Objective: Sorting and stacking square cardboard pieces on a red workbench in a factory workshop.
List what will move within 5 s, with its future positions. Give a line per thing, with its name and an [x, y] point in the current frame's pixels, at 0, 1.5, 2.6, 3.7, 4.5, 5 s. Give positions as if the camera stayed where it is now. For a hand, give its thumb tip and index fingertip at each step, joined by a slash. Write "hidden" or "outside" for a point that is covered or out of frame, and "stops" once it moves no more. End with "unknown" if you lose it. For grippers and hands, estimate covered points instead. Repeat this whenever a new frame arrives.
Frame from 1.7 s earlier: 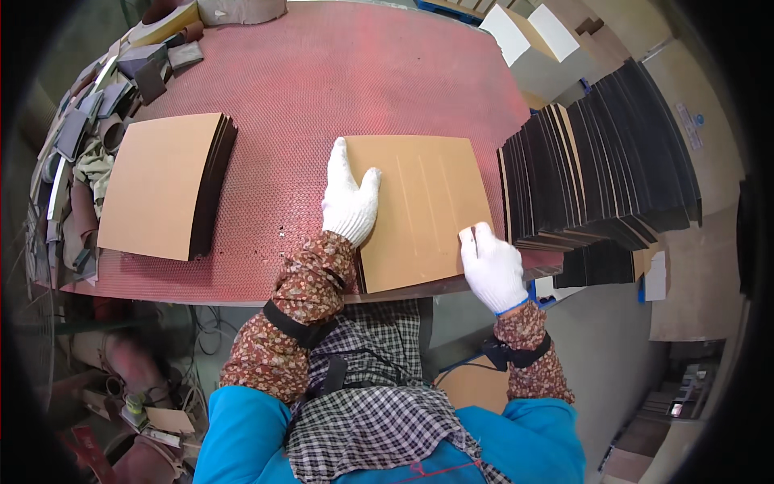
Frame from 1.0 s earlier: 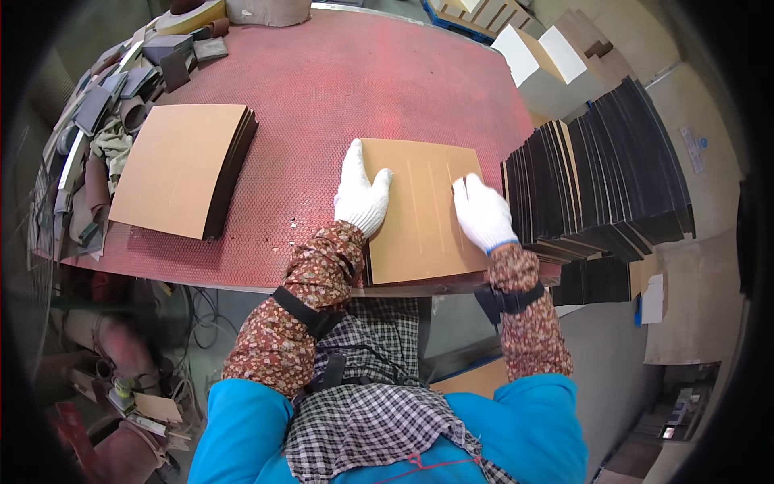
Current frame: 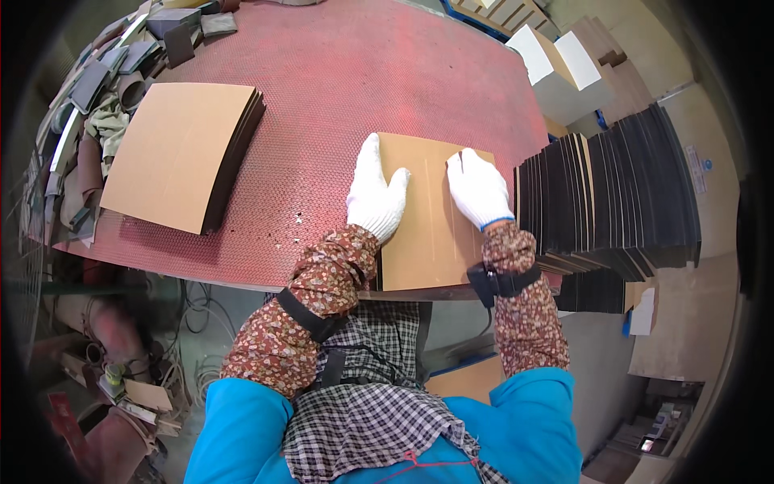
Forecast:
square tan grooved board: [437, 212] [437, 212] [422, 219] [179, 149] stops
small folded sandpaper block: [457, 157] [438, 158] [473, 288] [203, 228] [418, 262] [479, 261]
left hand: [401, 173]/[370, 139] [401, 170]/[372, 138] [348, 236]/[340, 211] [115, 181]/[113, 177] [309, 202]/[295, 167] [387, 182]/[364, 146]
right hand: [454, 161]/[462, 168] [433, 167]/[443, 169] [482, 279]/[476, 285] [209, 239]/[201, 215] [412, 275]/[408, 258] [477, 275]/[480, 263]

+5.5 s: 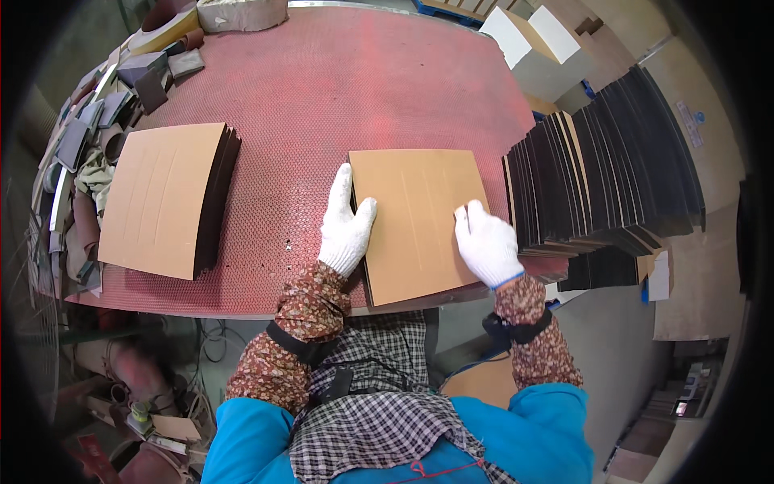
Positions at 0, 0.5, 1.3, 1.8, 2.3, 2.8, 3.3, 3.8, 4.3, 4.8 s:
square tan grooved board: [422, 223] [422, 223] [422, 223] [422, 223] [422, 223] [422, 223] [422, 223] [428, 217] [401, 239] [205, 235]
small folded sandpaper block: [463, 211] [457, 181] [451, 219] [444, 185] [445, 276] [423, 183] [427, 211] [494, 258] [464, 300] [303, 294]
left hand: [369, 202]/[345, 167] [374, 199]/[350, 165] [375, 201]/[350, 169] [376, 198]/[352, 166] [378, 197]/[354, 163] [377, 202]/[353, 170] [378, 194]/[356, 162] [377, 242]/[355, 208] [334, 269]/[326, 246] [142, 261]/[146, 243]
right hand: [460, 215]/[470, 218] [458, 185]/[466, 187] [447, 231]/[453, 221] [438, 192]/[449, 192] [450, 291]/[448, 274] [417, 189]/[429, 192] [427, 217]/[437, 220] [491, 257]/[499, 254] [475, 291]/[473, 291] [299, 284]/[302, 278]

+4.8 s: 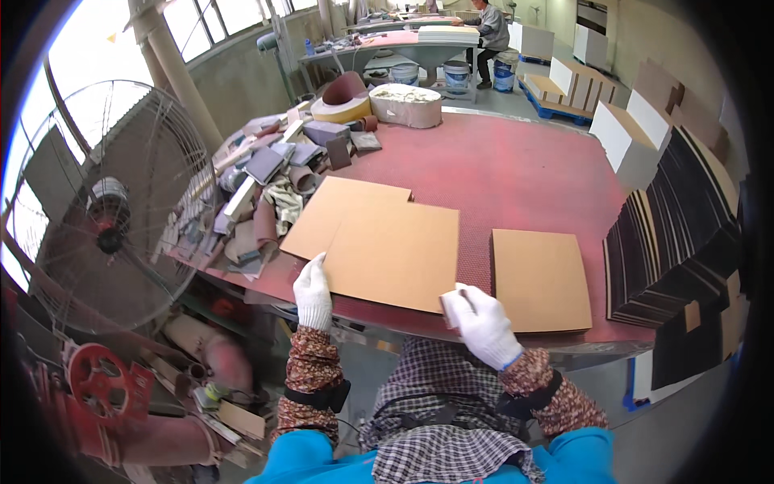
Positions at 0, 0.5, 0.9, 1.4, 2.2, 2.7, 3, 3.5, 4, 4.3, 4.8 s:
square tan grooved board: [392, 254] [349, 229] stops
small folded sandpaper block: [451, 309] [368, 286] [385, 280] [572, 332] [567, 285] [561, 261] [570, 316] [564, 251] [563, 328] [557, 310] [549, 247]
left hand: [319, 265]/[325, 256] [283, 242]/[278, 237] [286, 241]/[274, 235] [493, 268]/[477, 245] [501, 270]/[487, 244] [503, 268]/[488, 243] stops
right hand: [452, 297]/[452, 300] [369, 285]/[368, 274] [390, 287]/[388, 278] [570, 337]/[571, 324] [564, 287]/[571, 291] [562, 264]/[569, 266] [568, 318]/[574, 319] [561, 259]/[567, 259] [560, 339]/[564, 331] [554, 313]/[560, 314] [547, 249]/[554, 252]

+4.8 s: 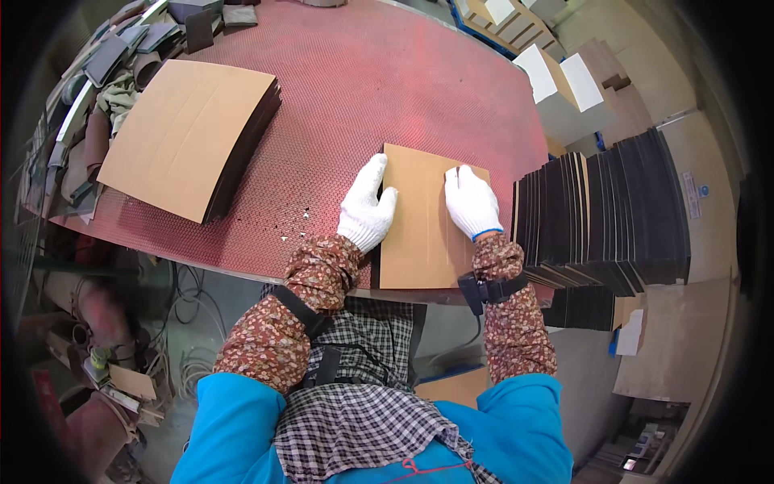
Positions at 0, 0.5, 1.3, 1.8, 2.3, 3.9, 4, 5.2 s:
square tan grooved board: [435, 219] [435, 219] [435, 219] [435, 219] [436, 218] [187, 128] [189, 128] [178, 137]
small folded sandpaper block: [452, 173] [452, 284] [440, 168] [434, 282] [482, 266] [201, 231] [203, 231] [465, 250]
left hand: [391, 190]/[381, 159] [391, 187]/[382, 156] [394, 191]/[384, 160] [387, 189]/[377, 158] [380, 249]/[365, 216] [114, 151]/[115, 145] [113, 152]/[114, 146] [388, 203]/[376, 160]
right hand: [450, 175]/[457, 180] [449, 294]/[452, 283] [434, 174]/[442, 177] [435, 282]/[444, 288] [484, 263]/[483, 271] [200, 222]/[211, 196] [203, 220]/[212, 199] [463, 251]/[470, 258]

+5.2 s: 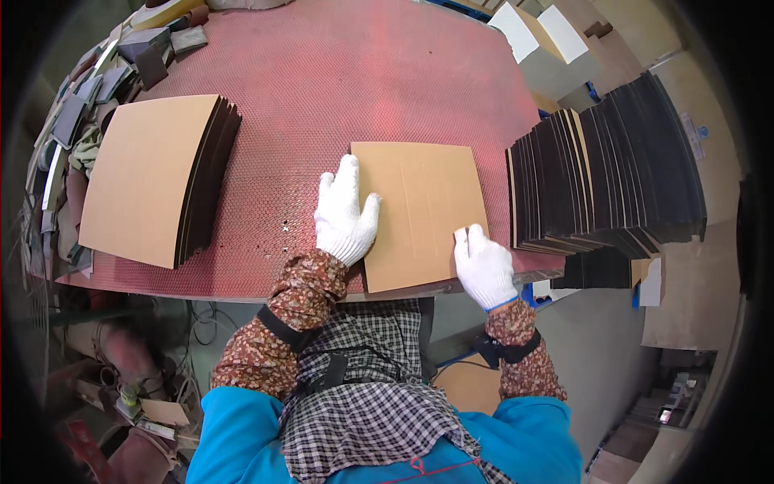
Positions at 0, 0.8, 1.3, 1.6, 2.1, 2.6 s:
small folded sandpaper block: [462, 234] [460, 234] [449, 246] [432, 171] [448, 240] [427, 235]
right hand: [459, 235]/[469, 241] [458, 238]/[467, 239] [448, 259]/[449, 248] [433, 178]/[443, 179] [444, 243]/[453, 244] [421, 240]/[432, 242]

